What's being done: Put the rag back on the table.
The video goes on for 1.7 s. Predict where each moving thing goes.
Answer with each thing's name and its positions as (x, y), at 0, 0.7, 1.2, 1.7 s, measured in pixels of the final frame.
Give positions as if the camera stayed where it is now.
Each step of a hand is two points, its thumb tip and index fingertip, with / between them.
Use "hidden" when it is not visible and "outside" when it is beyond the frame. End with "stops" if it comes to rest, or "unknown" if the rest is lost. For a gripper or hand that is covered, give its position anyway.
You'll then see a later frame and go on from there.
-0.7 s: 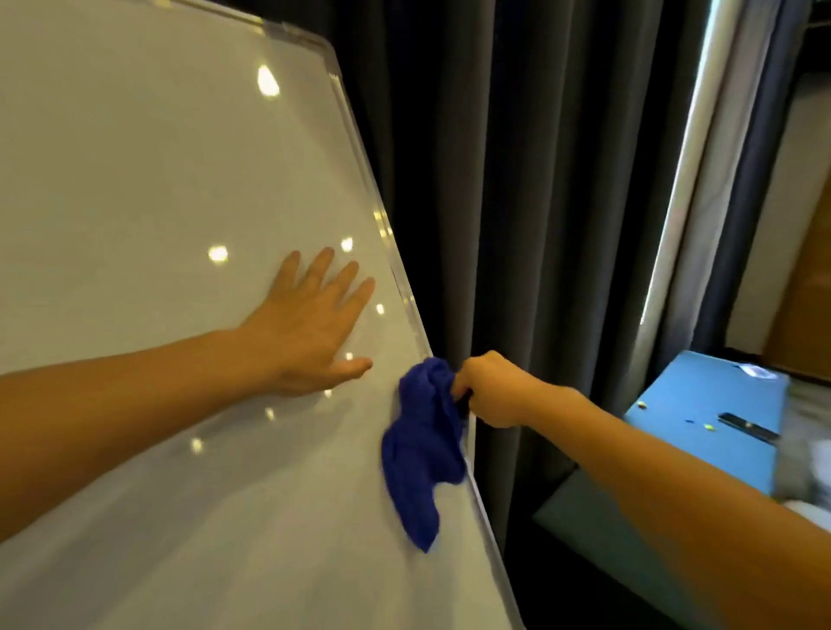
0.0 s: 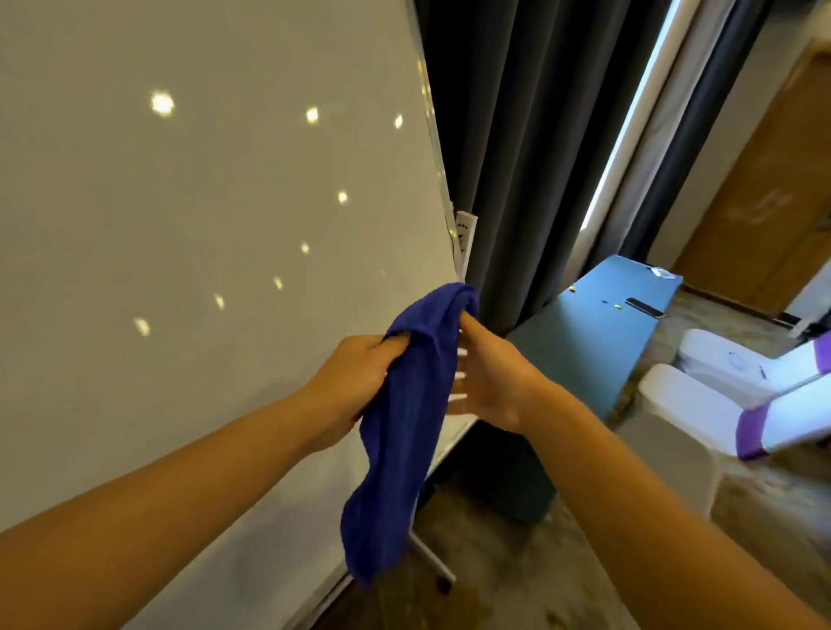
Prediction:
blue rag: (405, 422) (575, 494) (676, 477) (642, 378)
left hand: (409, 334)/(424, 355) (583, 458)/(565, 469) (689, 478)/(666, 474) (640, 370)/(634, 346)
right hand: (448, 312)/(423, 333) (609, 466)/(584, 425) (673, 460)/(653, 433) (648, 374)/(639, 361)

